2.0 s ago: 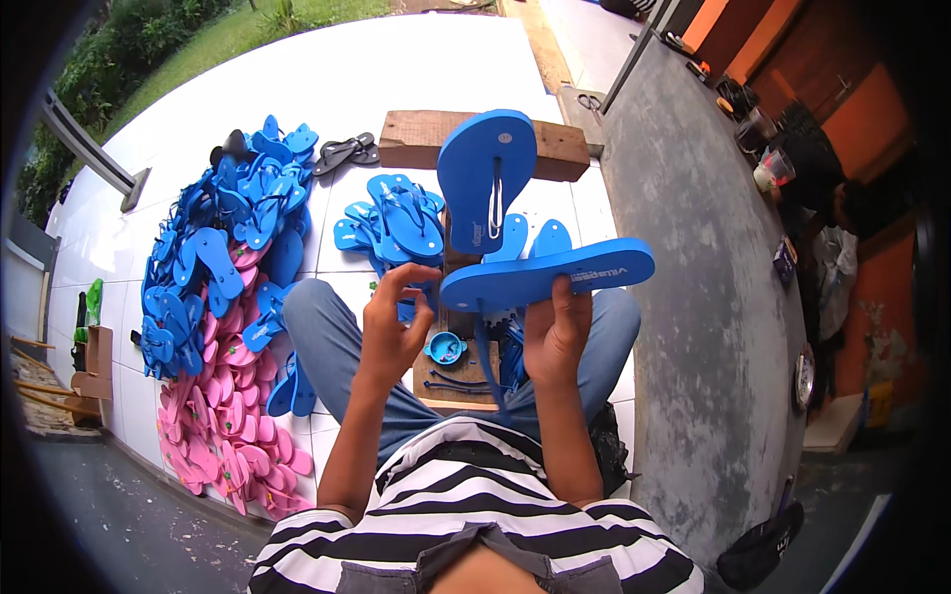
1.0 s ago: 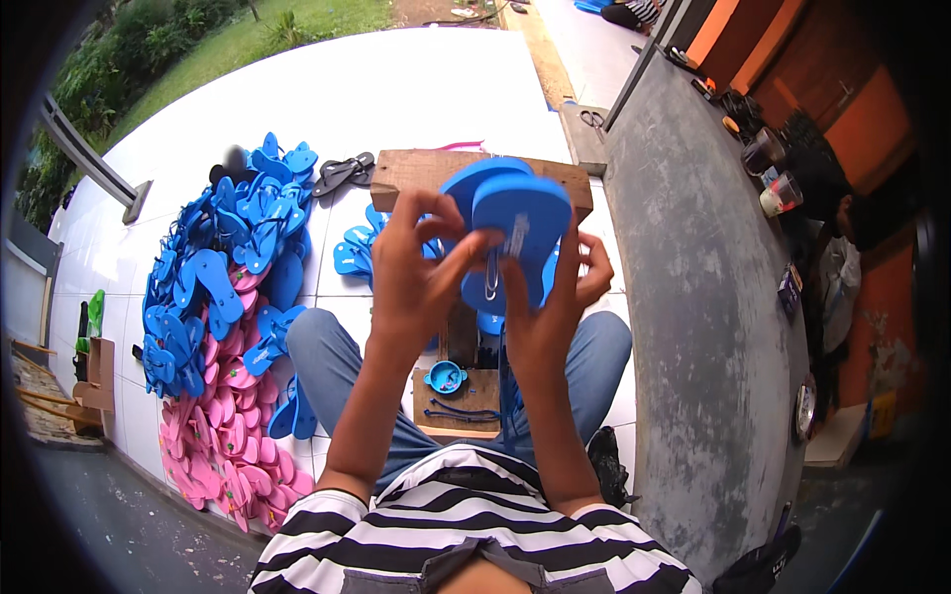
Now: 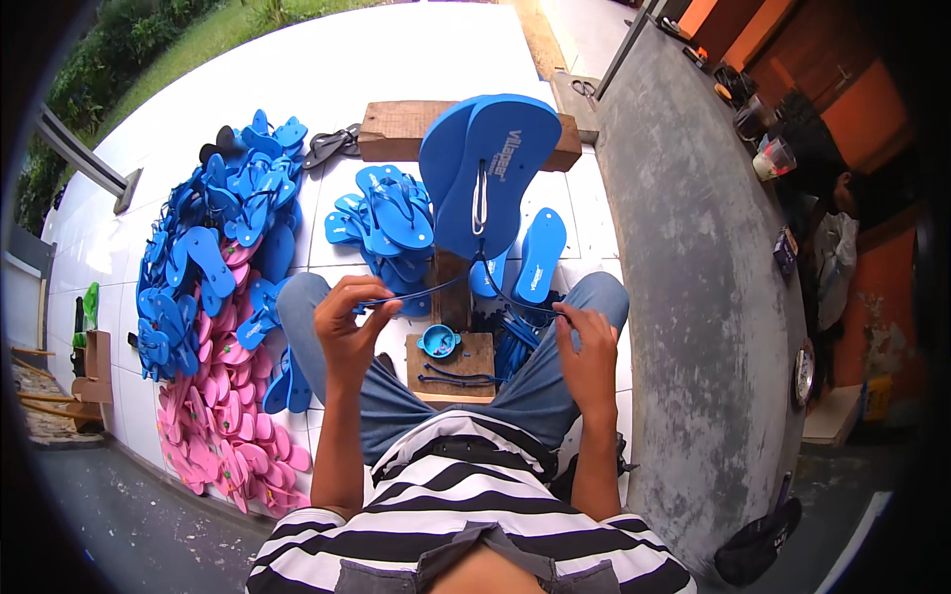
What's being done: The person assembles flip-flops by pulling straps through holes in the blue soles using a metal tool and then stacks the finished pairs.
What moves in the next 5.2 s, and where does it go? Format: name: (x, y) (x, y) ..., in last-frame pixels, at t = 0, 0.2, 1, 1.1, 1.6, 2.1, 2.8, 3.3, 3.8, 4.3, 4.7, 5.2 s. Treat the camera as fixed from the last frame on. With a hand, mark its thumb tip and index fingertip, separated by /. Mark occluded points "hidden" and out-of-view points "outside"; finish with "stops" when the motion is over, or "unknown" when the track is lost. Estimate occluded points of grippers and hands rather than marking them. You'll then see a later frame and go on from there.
blue flip-flop with strap: (495, 175) (495, 175) (495, 175) (495, 171) (504, 163) (501, 164) (497, 201) (507, 198) (500, 232) (497, 342) (456, 348) (442, 350)
left hand: (400, 297)/(394, 288) (487, 303)/(489, 301) (464, 140)/(459, 99) (471, 141)/(469, 100) (493, 152)/(492, 110) (501, 146)/(497, 105) (466, 202)/(447, 165) (493, 177)/(504, 180) (500, 195)/(494, 214) (492, 341)/(487, 306) (448, 320)/(449, 328) (447, 325)/(438, 318)
right hand: (562, 320)/(562, 305) (513, 306)/(498, 280) (507, 236)/(496, 223) (504, 240)/(494, 230) (512, 245)/(504, 244) (491, 248)/(497, 248) (516, 230)/(528, 216) (490, 209)/(499, 144) (483, 223)/(489, 200) (460, 338)/(481, 287) (447, 359)/(463, 348) (445, 379)/(455, 376)

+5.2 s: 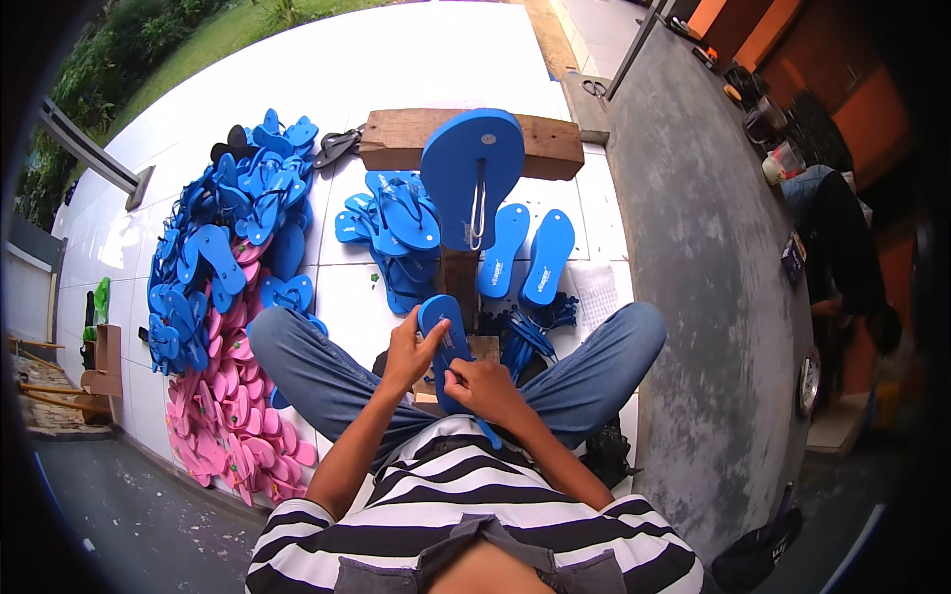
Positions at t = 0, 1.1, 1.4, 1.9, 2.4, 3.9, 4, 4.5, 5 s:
blue flip-flop with strap: (447, 350) (457, 295) (447, 279) (477, 167) (476, 184) (473, 178) (459, 200) (462, 205) (458, 375)
left hand: (452, 326)/(443, 318) (489, 293)/(424, 253) (488, 280)/(417, 227) (492, 163)/(435, 100) (461, 341)/(475, 328) (469, 167)/(449, 141) (451, 179)/(438, 152) (442, 179)/(448, 172) (458, 408)/(438, 368)
right hand: (449, 379)/(459, 377) (489, 285)/(505, 276) (483, 289)/(503, 276) (495, 197)/(506, 200) (430, 363)/(428, 367) (496, 209)/(489, 242) (492, 228)/(484, 257) (507, 177)/(476, 162) (468, 386)/(480, 351)

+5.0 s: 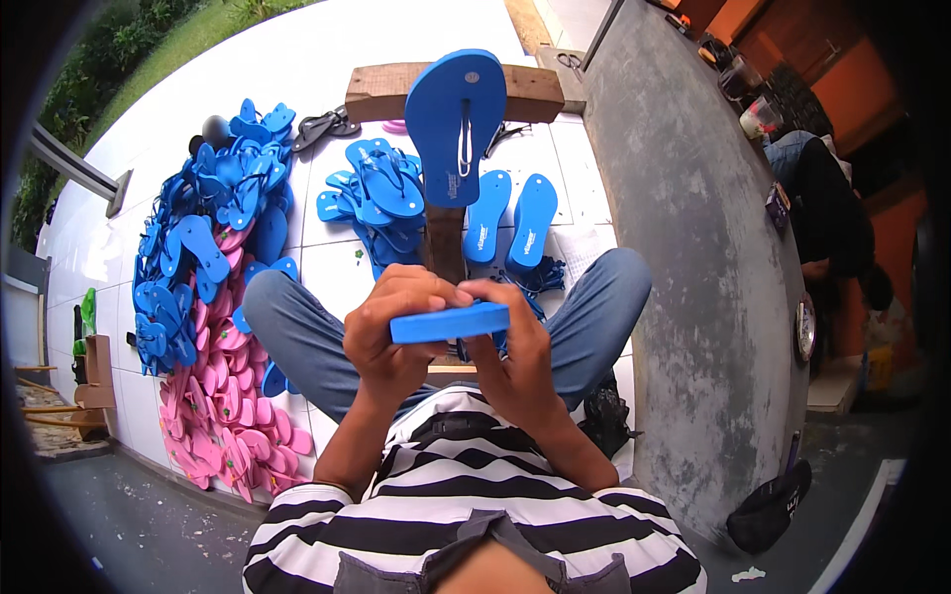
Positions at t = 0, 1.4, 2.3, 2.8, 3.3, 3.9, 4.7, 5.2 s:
blue flip-flop with strap: (450, 322) (447, 303) (540, 301) (532, 298) (523, 294) stops
blue flip-flop sole: (453, 125) (453, 125) (453, 125) (453, 125) (453, 125) (453, 121) (458, 144) (483, 364)
blue flip-flop strap: hidden hidden (479, 318) (481, 232) (475, 175) (469, 185) (469, 188) (472, 296)
left hand: (454, 345)/(430, 305) (432, 264)/(421, 256) (473, 328)/(474, 316) (473, 272)/(468, 251) (495, 533)/(490, 572) (449, 94)/(436, 63) (465, 125)/(458, 99) (461, 319)/(447, 299)
right hand: (461, 330)/(472, 292) (462, 290)/(459, 263) (512, 262)/(511, 259) (489, 226)/(482, 212) (486, 196)/(486, 174) (474, 205)/(478, 186) (498, 128)/(484, 103) (487, 290)/(486, 261)

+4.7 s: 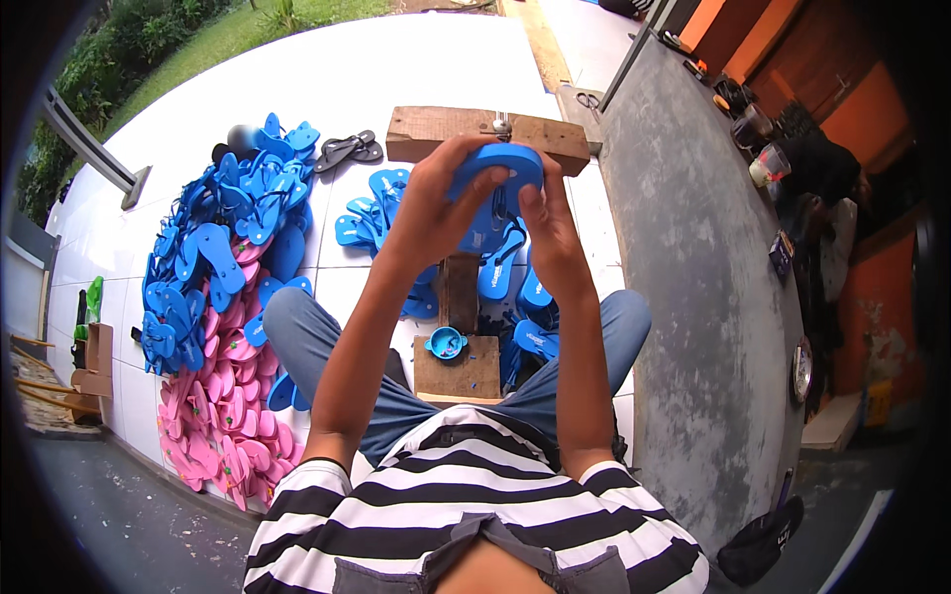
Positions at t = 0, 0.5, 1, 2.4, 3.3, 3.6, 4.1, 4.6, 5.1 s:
blue flip-flop sole: (490, 193) (500, 402) (477, 310) (518, 251) (508, 170) stops
blue flip-flop strap: (499, 238) (495, 337) (490, 420) hidden (494, 297) (495, 313) (484, 274) (487, 290) (470, 295)
left hand: (500, 178)/(495, 151) (484, 358)/(475, 340) (485, 320)/(481, 284) (489, 253)/(480, 215) (489, 303)/(487, 299) (491, 313)/(485, 303) (440, 302)/(437, 292) (479, 301)/(481, 285) (456, 293)/(476, 281)
right hand: (532, 185)/(519, 157) (512, 334)/(512, 308) (491, 334)/(475, 340) (499, 268)/(538, 211) (492, 317)/(494, 301) (496, 334)/(494, 309) (544, 320)/(548, 302) (533, 286)/(523, 263) (491, 287)/(491, 267)

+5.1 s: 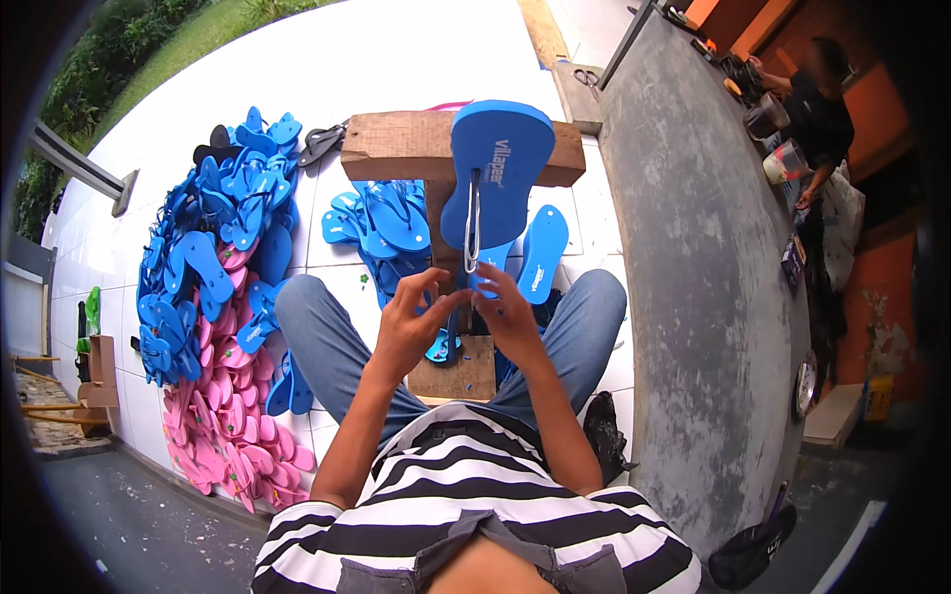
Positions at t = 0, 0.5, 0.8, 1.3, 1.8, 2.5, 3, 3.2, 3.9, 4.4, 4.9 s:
blue flip-flop sole: (493, 175) (493, 175) (493, 175) (493, 175) (493, 175) (499, 210) (494, 216) (488, 216) (445, 364) (444, 321) (451, 305)
blue flip-flop strap: (458, 304) (461, 290) (472, 303) (485, 299) (469, 301) (471, 320) (462, 327) (462, 341) (432, 348) (462, 416) hidden
left hand: (442, 305)/(462, 294) (443, 323)/(449, 317) (455, 320)/(466, 334) (450, 298)/(470, 310) (426, 155)/(421, 134) (481, 178)/(473, 173) (490, 179)/(509, 169) (489, 181)/(508, 175) (448, 306)/(441, 311) (448, 303)/(445, 284) (480, 337)/(432, 295)
right hand: (481, 295)/(480, 272) (504, 314)/(497, 306) (510, 299)/(503, 270) (492, 295)/(479, 274) (491, 268)/(497, 261) (481, 254)/(487, 250) (479, 220)/(516, 126) (474, 204)/(498, 136) (439, 369)/(458, 361) (471, 363)/(486, 340) (492, 298)/(504, 278)

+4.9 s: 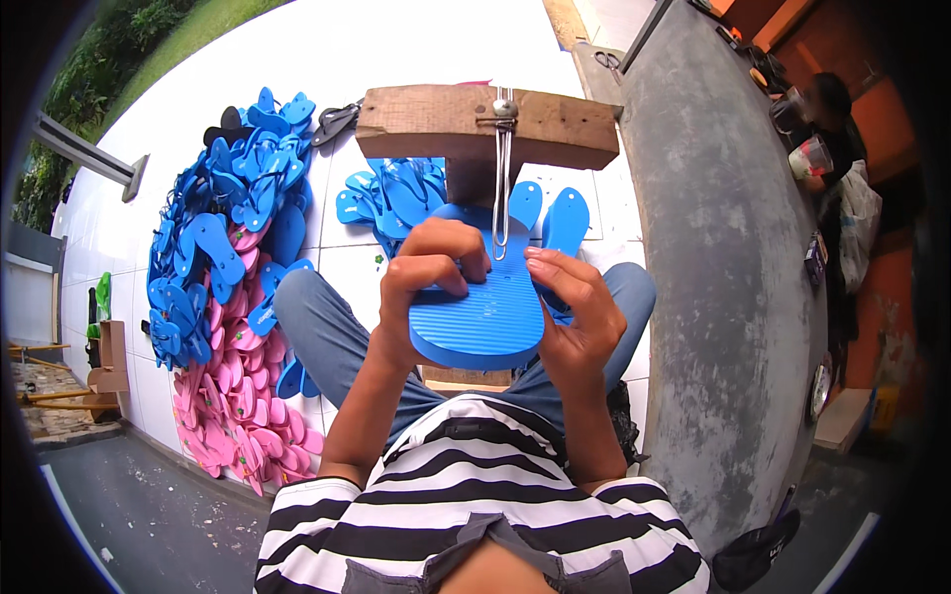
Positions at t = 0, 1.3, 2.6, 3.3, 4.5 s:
blue flip-flop sole: (475, 294) (476, 163) stops
blue flip-flop strap: hidden (442, 270) (457, 249) (476, 286) (480, 256)
left hand: (505, 327)/(456, 282) (444, 334)/(468, 319) (392, 191)/(374, 154) (477, 317)/(493, 284) (447, 150)/(419, 91)
right hand: (517, 286)/(531, 265) (480, 341)/(478, 340) (520, 243)/(505, 297) (503, 314)/(492, 353) (528, 258)/(516, 243)

